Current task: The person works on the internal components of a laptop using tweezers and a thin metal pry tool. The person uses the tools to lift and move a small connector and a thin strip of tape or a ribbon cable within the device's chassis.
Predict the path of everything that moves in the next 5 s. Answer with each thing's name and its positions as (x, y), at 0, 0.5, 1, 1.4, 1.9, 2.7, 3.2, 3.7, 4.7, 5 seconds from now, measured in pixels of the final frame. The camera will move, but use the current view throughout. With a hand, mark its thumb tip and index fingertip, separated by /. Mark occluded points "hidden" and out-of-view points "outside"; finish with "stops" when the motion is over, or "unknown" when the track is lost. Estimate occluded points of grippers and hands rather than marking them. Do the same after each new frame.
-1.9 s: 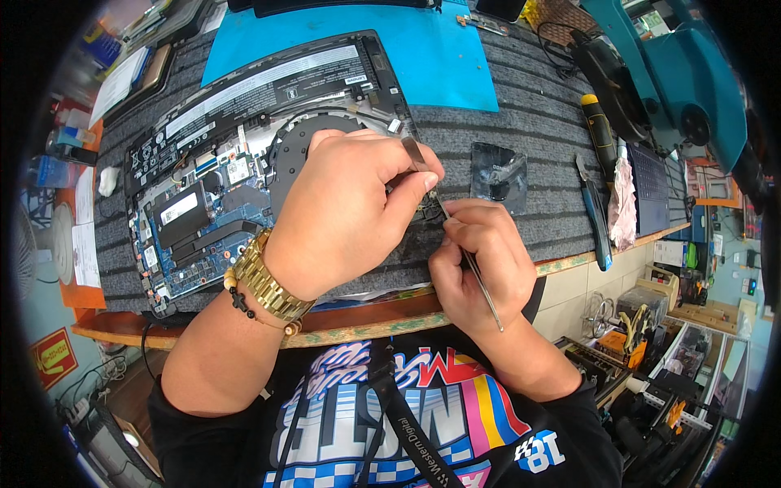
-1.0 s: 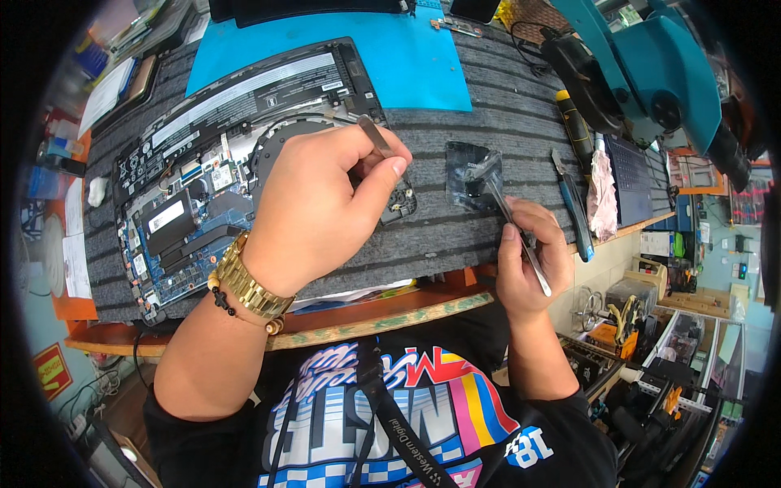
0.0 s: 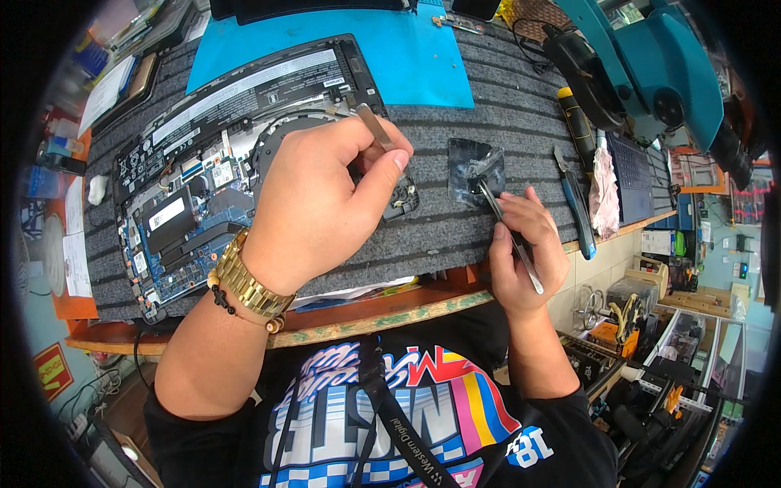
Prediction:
long silver tweezers: (511, 234) (531, 223) (485, 257) (464, 246) stops
flat metal pry tool: (383, 140) (383, 140) (384, 137) (389, 138) (391, 140) (400, 157) stops
left hand: (398, 159)/(397, 152) (395, 158)/(396, 153) (396, 156)/(394, 150) (397, 158)/(397, 150) (397, 159)/(396, 152) (403, 170)/(396, 170) stops
right hand: (499, 224)/(504, 217) (524, 217)/(527, 207) (460, 241)/(472, 227) (445, 231)/(455, 222) stops

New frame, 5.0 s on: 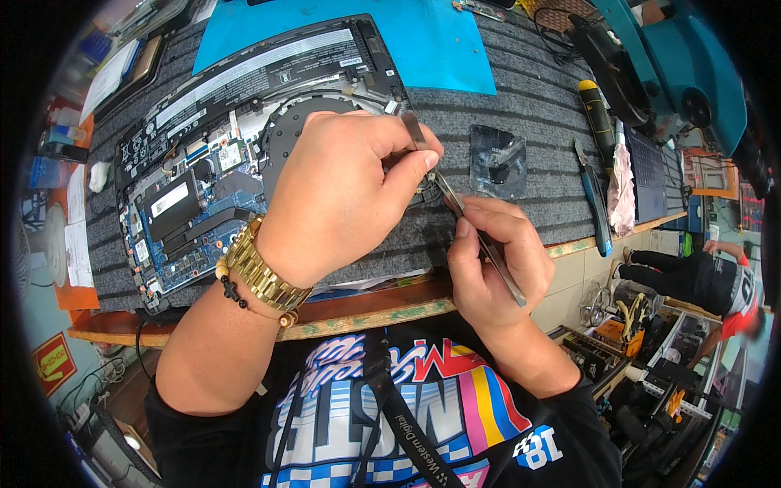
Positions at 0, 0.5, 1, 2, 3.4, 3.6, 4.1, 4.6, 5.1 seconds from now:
long silver tweezers: (478, 237) (478, 237) (477, 238) (484, 229) (506, 201) (504, 198) (487, 172) (488, 159) (499, 177)
right hand: (465, 218)/(470, 211) (465, 218)/(470, 211) (465, 218)/(471, 212) (457, 211)/(474, 205) (474, 184)/(473, 186) (470, 183)/(469, 184) (440, 166)/(454, 169) (444, 156)/(456, 166) (455, 169)/(455, 178)

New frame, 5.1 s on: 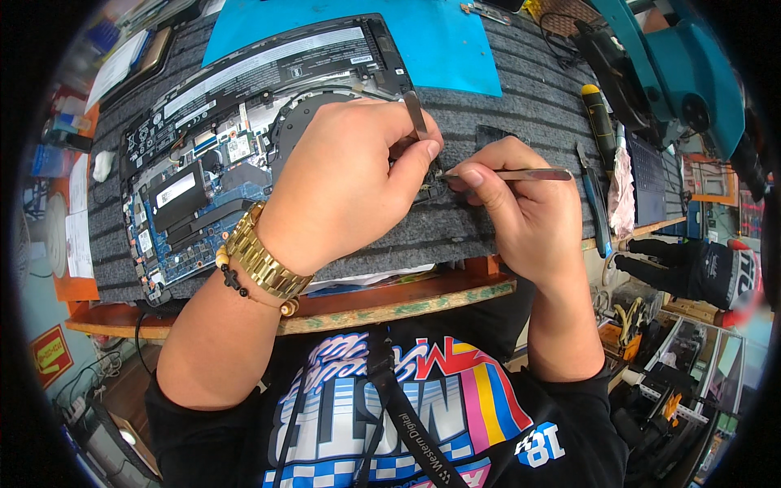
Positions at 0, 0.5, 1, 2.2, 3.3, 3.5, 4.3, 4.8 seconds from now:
long silver tweezers: (504, 176) (505, 180) (506, 184) (504, 174) (511, 194) (508, 195) (500, 213) (506, 209)
flat metal pry tool: (422, 132) (430, 143) (437, 149) (427, 135) (424, 131) (427, 136) (441, 162) (442, 163)
left hand: (427, 147)/(422, 145) (431, 158)/(425, 155) (436, 162)/(436, 157) (431, 149)/(428, 145) (428, 147)/(427, 141) (431, 152)/(430, 145) (431, 169)/(436, 163) (425, 170)/(429, 166)
right hand: (462, 167)/(461, 176) (459, 175)/(465, 179) (460, 176)/(469, 182) (463, 159)/(465, 173) (474, 180)/(473, 179) (469, 181)/(470, 181) (458, 200)/(467, 187) (468, 194)/(471, 186)

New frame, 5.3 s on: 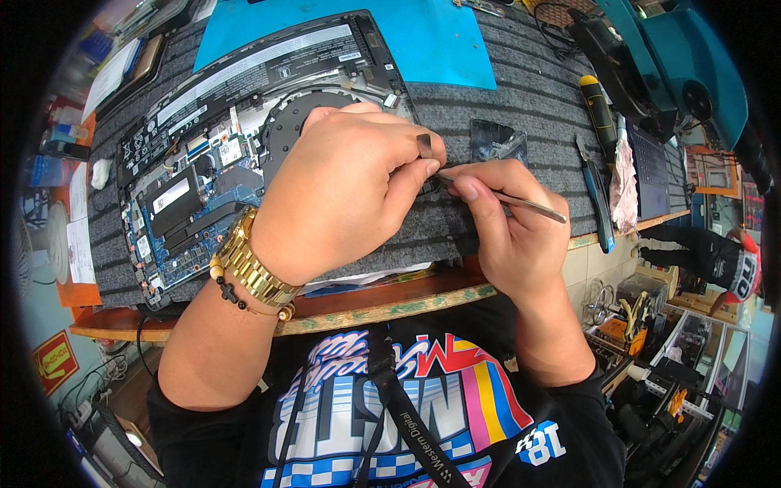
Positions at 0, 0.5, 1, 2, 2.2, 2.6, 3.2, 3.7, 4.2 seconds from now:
long silver tweezers: (498, 196) (498, 201) (498, 202) (518, 204) (534, 218) (551, 211) (557, 209) (538, 219) (550, 211)
flat metal pry tool: (427, 155) (429, 151) (426, 145) (418, 129) (413, 121) (401, 95) (407, 109) stops
left hand: (418, 163)/(424, 158) (426, 164)/(428, 156) (427, 155)/(425, 149) (420, 143)/(419, 136) (417, 134)/(416, 125) (419, 112)/(410, 106) (427, 127)/(419, 118) stops
right hand: (453, 182)/(460, 182) (456, 187)/(460, 182) (457, 187)/(459, 180) (484, 189)/(479, 184) (509, 207)/(504, 197) (541, 210)/(540, 194) (549, 208)/(553, 187) (530, 212)/(527, 195) (548, 209)/(544, 186)

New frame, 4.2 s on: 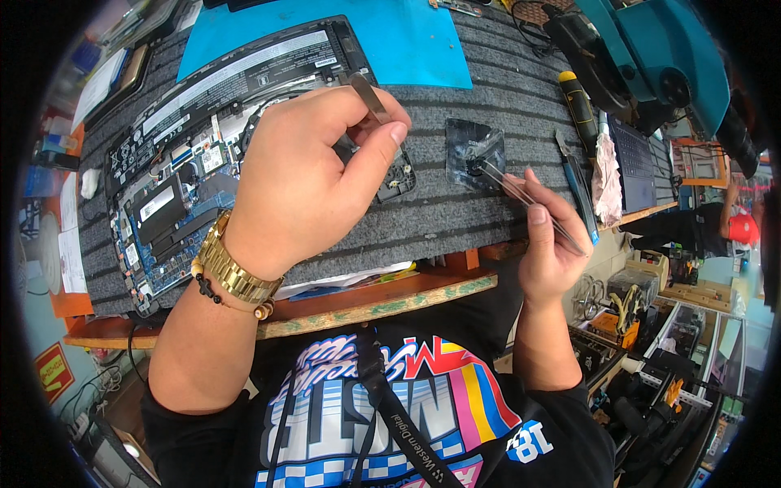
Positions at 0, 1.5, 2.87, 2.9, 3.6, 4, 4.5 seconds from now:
long silver tweezers: (531, 207) (461, 220) (454, 223) stops
flat metal pry tool: (381, 113) (394, 126) (396, 128) (396, 129) (399, 132) stops
left hand: (400, 130)/(392, 121) (397, 141)/(394, 133) (399, 139)/(394, 135) stops
right hand: (529, 205)/(523, 183) (449, 210)/(449, 192) (438, 205)/(440, 193) stops

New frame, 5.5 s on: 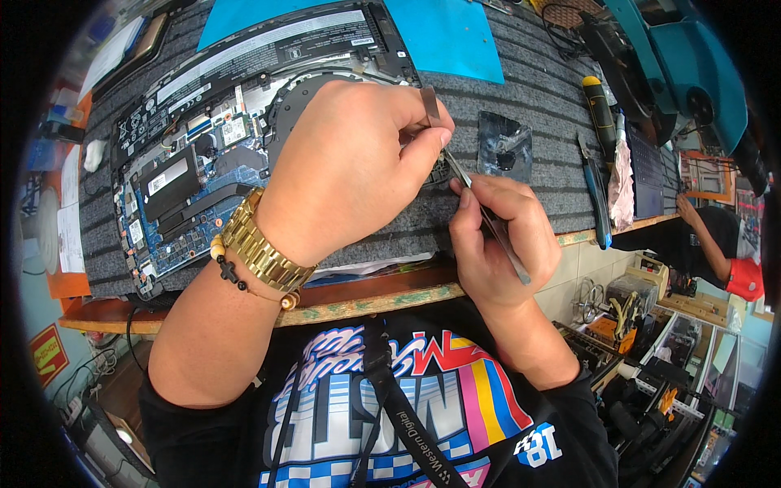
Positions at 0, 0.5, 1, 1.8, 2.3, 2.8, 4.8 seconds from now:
long silver tweezers: (484, 213) (488, 217) (484, 217) (487, 215) (491, 217) (489, 213) (503, 206)
right hand: (463, 190)/(479, 188) (463, 195)/(480, 192) (463, 194)/(477, 189) (464, 195)/(482, 192) (466, 195)/(483, 193) (466, 191)/(483, 188) (480, 182)/(483, 188)

